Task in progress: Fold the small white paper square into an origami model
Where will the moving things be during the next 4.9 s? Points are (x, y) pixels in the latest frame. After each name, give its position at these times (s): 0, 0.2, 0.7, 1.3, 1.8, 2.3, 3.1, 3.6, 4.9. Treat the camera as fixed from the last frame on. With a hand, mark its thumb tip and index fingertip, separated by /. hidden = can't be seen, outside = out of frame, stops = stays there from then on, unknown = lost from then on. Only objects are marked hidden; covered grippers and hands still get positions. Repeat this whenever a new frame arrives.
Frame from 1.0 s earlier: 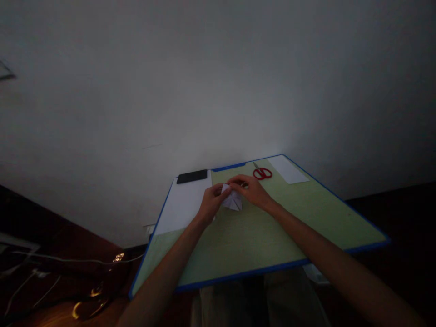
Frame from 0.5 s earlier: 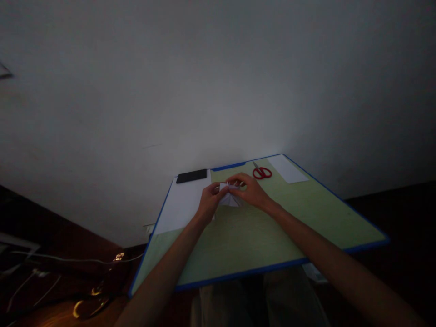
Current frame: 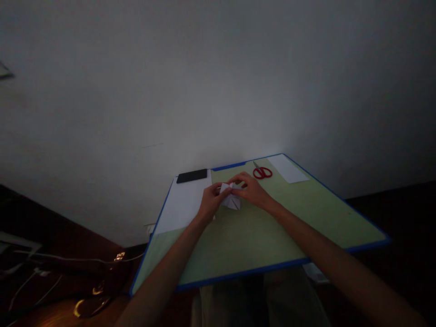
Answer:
white folded origami paper: (231, 197) (230, 197) (231, 198) (232, 198) (232, 197) (231, 191) (227, 186) stops
left hand: (232, 189)/(230, 187) (232, 189)/(229, 187) (234, 191)/(231, 190) (235, 192)/(232, 190) (234, 194)/(232, 187) (231, 192)/(222, 178) (229, 187)/(220, 178) (226, 189)/(218, 175) (226, 188)/(217, 175)
right hand: (230, 191)/(228, 184) (230, 190)/(230, 185) (231, 185)/(232, 186) (232, 185)/(232, 187) (232, 184)/(232, 185) (234, 179)/(236, 180) (235, 179)/(237, 180) (233, 181)/(237, 185) (233, 185)/(225, 186)

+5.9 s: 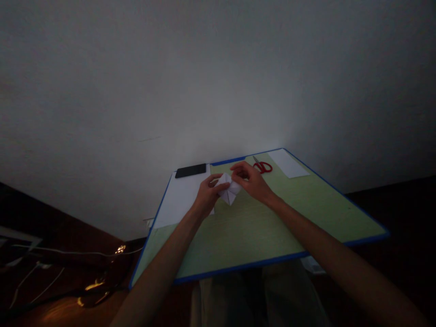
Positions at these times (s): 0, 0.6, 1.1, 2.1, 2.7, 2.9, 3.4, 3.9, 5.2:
left hand: (230, 184)/(226, 176) (234, 186)/(231, 182) (234, 186)/(228, 182) (234, 188)/(228, 183) (234, 187)/(233, 186) (234, 186)/(233, 186) (233, 184)/(234, 186) (235, 185)/(233, 188) (233, 187)/(232, 190)
right hand: (232, 177)/(231, 171) (231, 176)/(231, 173) (230, 181)/(229, 180) stops

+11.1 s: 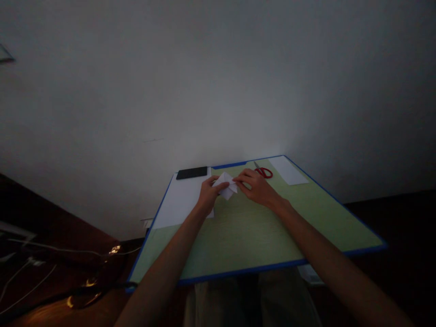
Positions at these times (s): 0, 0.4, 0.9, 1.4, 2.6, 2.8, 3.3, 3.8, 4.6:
left hand: (230, 183)/(226, 181) (232, 185)/(227, 183) (234, 185)/(229, 182) (234, 185)/(230, 182) stops

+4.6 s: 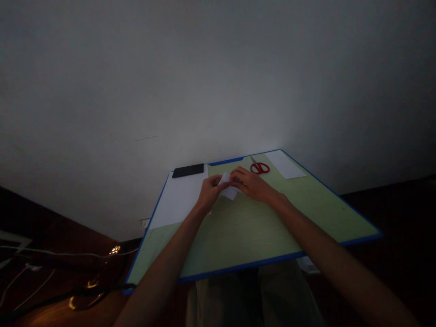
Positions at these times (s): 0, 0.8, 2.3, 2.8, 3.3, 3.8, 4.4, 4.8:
right hand: (232, 184)/(230, 184) (232, 184)/(230, 175) (233, 176)/(234, 177) (232, 175)/(233, 175) (232, 175)/(234, 176) (232, 177)/(232, 179) (233, 177)/(232, 178) (231, 182)/(232, 180)

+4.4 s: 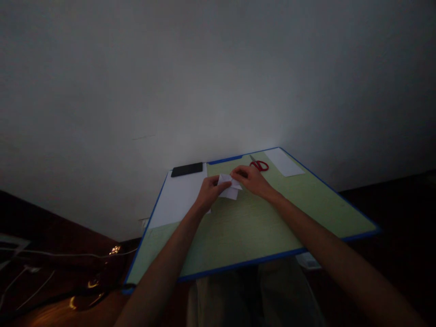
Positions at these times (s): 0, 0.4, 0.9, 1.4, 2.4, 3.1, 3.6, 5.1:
white folded origami paper: (229, 187) (228, 187) (229, 188) (228, 188) (224, 182) (223, 173) (221, 172) (224, 178)
left hand: (232, 183)/(232, 183) (231, 182)/(231, 182) (231, 185)/(231, 185) (232, 185)/(231, 185) (231, 186)/(223, 172) (229, 180)/(224, 176) (227, 178)/(223, 175) (227, 177)/(219, 173)
right hand: (232, 176)/(230, 177) (230, 180)/(231, 178) (233, 180)/(235, 186) (231, 179)/(231, 182) (231, 179)/(231, 178) (229, 180)/(235, 180) (230, 177)/(232, 181) (230, 176)/(234, 172)

